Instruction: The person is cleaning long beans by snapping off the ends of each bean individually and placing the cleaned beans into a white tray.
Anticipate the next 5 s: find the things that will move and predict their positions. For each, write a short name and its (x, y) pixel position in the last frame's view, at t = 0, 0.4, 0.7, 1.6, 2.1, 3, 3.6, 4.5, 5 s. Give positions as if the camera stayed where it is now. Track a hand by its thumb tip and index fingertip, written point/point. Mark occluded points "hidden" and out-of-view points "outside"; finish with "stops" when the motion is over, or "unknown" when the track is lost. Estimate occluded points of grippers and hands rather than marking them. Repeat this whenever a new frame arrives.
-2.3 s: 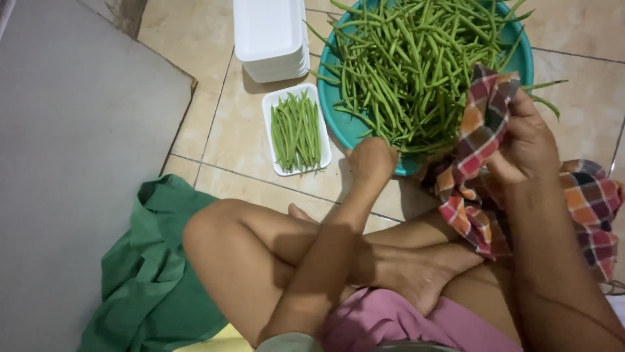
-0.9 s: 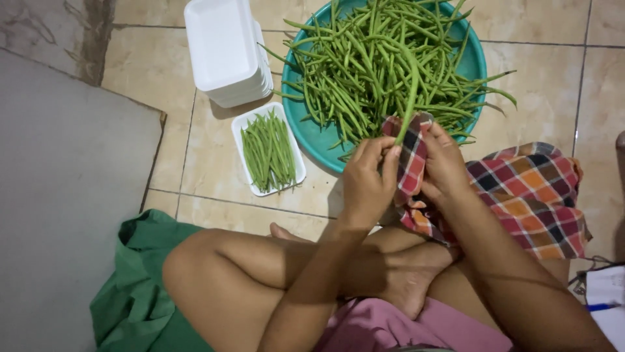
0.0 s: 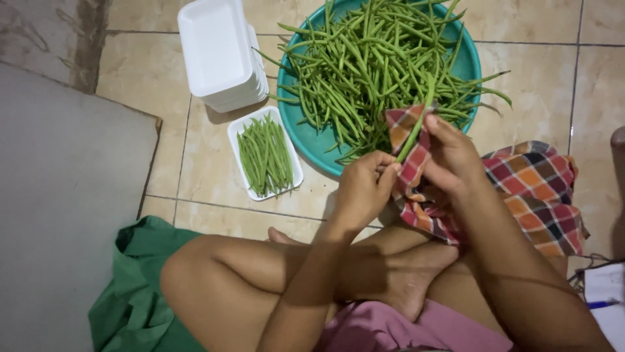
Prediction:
plaid cloth: (503, 191) (511, 187) (517, 188) (511, 196) (517, 193) (506, 193) (514, 195) (499, 199) (495, 200)
green bean: (419, 122) (433, 135) (432, 144) (407, 131) (421, 145) (394, 108) (411, 118) (318, 130) (262, 133)
left hand: (398, 170)/(397, 167) (397, 181)/(397, 179) (390, 183)/(390, 187) (394, 159)/(393, 154) (404, 176)/(402, 169) (376, 148)/(379, 140) (399, 163)/(406, 159) (301, 117)/(307, 119) (263, 138)/(265, 138)
right hand: (427, 115)/(421, 119) (461, 103)/(447, 102) (476, 96)/(465, 91) (405, 141)/(413, 137) (452, 103)/(449, 107) (422, 123)/(419, 118) (416, 129)/(427, 126) (378, 175)/(370, 159) (391, 167)/(387, 157)

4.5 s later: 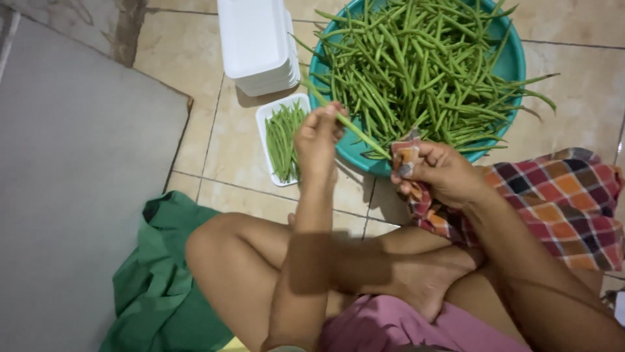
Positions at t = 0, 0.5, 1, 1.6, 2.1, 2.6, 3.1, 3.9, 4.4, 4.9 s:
plaid cloth: (532, 203) (527, 205) (525, 207) (522, 208) (523, 209) (526, 206) (528, 205) (541, 201) (542, 200) (547, 200)
green bean: (346, 120) (288, 121) (283, 122) hidden hidden hidden hidden hidden hidden hidden
green bean: hidden hidden hidden hidden hidden (370, 129) (405, 116) (441, 147) (409, 100) (431, 110)
left hand: (330, 106)/(336, 108) (288, 126)/(289, 126) (300, 132)/(293, 134) (261, 140)/(257, 136) (270, 141)/(268, 135) (370, 141)/(363, 146) (401, 163)/(397, 166) (427, 186)/(415, 189) (401, 151)/(408, 158) (417, 162)/(411, 174)
right hand: (403, 171)/(396, 154) (417, 163)/(414, 153) (420, 163)/(411, 146) (423, 162)/(414, 141) (420, 163)/(412, 147) (416, 160)/(420, 155) (413, 147)/(419, 144) (463, 109)/(464, 110) (437, 117)/(436, 132) (423, 135)/(422, 134)

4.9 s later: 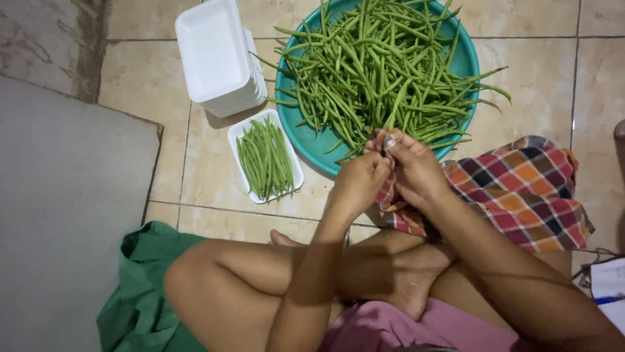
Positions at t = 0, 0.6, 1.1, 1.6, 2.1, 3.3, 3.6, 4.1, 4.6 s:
plaid cloth: (508, 192) (515, 187) (506, 191) (500, 196) (494, 196) (483, 207) (487, 200) (517, 189) (488, 195)
white foam tray full of beans: (266, 156) (266, 156) (266, 156) (266, 156) (266, 156) (266, 159) (267, 159) (274, 148) (253, 151)
green bean: (393, 115) (413, 135) (388, 133) (346, 142) (240, 148) hidden hidden hidden hidden
left hand: (386, 166)/(383, 178) (385, 178)/(388, 192) (372, 162)/(374, 168) (323, 123)/(327, 123) (231, 149)/(235, 148) (232, 161)/(233, 159) (235, 165)/(239, 162) (242, 154)/(247, 157) (230, 160)/(233, 159)
right hand: (388, 140)/(387, 140) (467, 92)/(460, 88) (394, 140)/(389, 137) (377, 162)/(374, 164) (388, 156)/(384, 158) (401, 156)/(393, 149) (396, 158)/(386, 153) (379, 168)/(378, 171) (376, 168)/(372, 166)

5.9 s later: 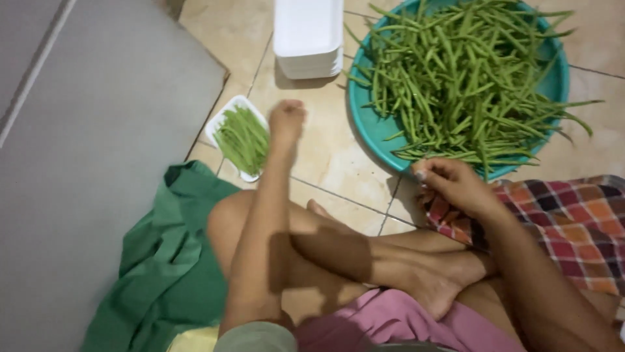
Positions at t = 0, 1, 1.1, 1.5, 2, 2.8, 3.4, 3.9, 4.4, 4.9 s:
plaid cloth: (537, 225) (572, 235) (576, 241) (577, 241) (575, 239) (553, 211) (550, 211) (584, 223) (587, 226) (602, 227)
teal basin of green beans: (457, 86) (548, 71) stops
white foam tray: (307, 23) (307, 23) (322, 16) (324, 13) (381, 103) (398, 138) stops
green bean: hidden hidden hidden hidden hidden hidden hidden (515, 110) (507, 146) (507, 115)
left hand: (300, 112)/(300, 106) (313, 75)/(317, 77) (299, 48)/(285, 62) (296, 51)/(295, 54) (333, 138)/(328, 123) (438, 135)/(440, 138) (503, 109)/(500, 128) (484, 147)/(485, 126) (494, 175)/(487, 175) (467, 144)/(476, 154)
right hand: (421, 186)/(418, 186) (426, 192)/(424, 196) (428, 190)/(428, 195) (435, 189)/(434, 193) (473, 164)/(467, 161) (590, 139)/(579, 120) (586, 131)/(582, 124) (496, 134)/(508, 137) (526, 118)/(533, 118) (489, 141)/(502, 139)

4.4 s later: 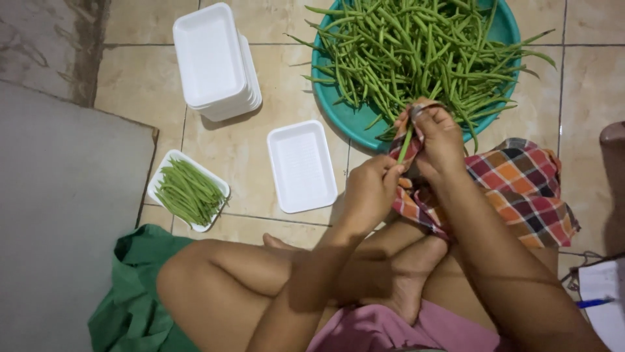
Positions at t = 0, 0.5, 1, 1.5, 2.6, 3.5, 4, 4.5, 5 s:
plaid cloth: (493, 191) (496, 194) (497, 193) (504, 183) (509, 182) (500, 190) (497, 192) (498, 192) (504, 192)
green bean: (406, 140) (396, 114) (406, 128) (433, 150) (417, 129) (390, 166) (364, 153) (359, 144) (344, 149)
left hand: (401, 172)/(397, 173) (373, 148)/(385, 154) (389, 159)/(393, 174) (399, 181)/(411, 190) (405, 169)/(404, 173) (376, 146)/(372, 130) (345, 135)/(343, 127) (353, 138)/(353, 134) (326, 130)/(329, 122)
right hand: (416, 109)/(421, 108) (386, 143)/(395, 138) (394, 135)/(400, 140) (454, 97)/(452, 95) (465, 89)/(455, 93) (378, 143)/(381, 163) (375, 158)/(383, 177) (376, 154)/(386, 174) (400, 126)/(395, 150)

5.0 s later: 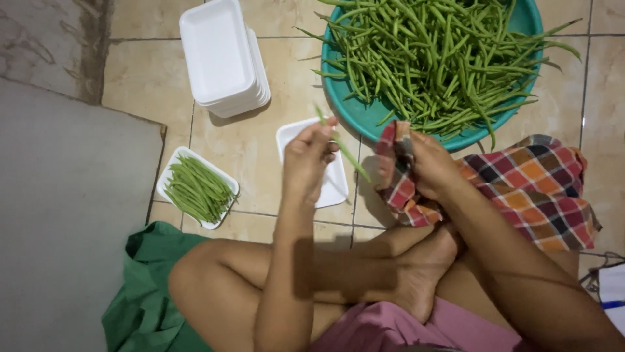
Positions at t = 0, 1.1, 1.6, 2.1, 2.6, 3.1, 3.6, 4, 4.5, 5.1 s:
plaid cloth: (508, 190) (507, 191) (507, 196) (487, 193) (489, 196) (492, 197) (495, 194) (497, 184) (472, 170) (496, 185)
teal basin of green beans: (432, 55) (432, 55) (432, 55) (432, 55) (432, 55) (432, 55) (423, 59) (414, 65) stops
green bean: (344, 149) hidden (385, 186) (284, 155) (281, 160) stops
left hand: (327, 129)/(330, 121) (386, 152)/(389, 141) (393, 177)/(396, 157) (287, 157)/(283, 153) (275, 154)/(269, 151) (310, 135)/(303, 127) (358, 132)/(352, 132) (356, 150)/(352, 149) (394, 106)/(394, 128) (384, 142)/(381, 140)
right hand: (401, 123)/(396, 148) (392, 141)/(386, 155) (438, 109)/(409, 119) (427, 117)/(405, 124) (429, 116)/(404, 129) (385, 149)/(380, 159) (388, 153)/(377, 168) (416, 114)/(410, 123) (473, 98)/(459, 111) (408, 120)/(416, 138)

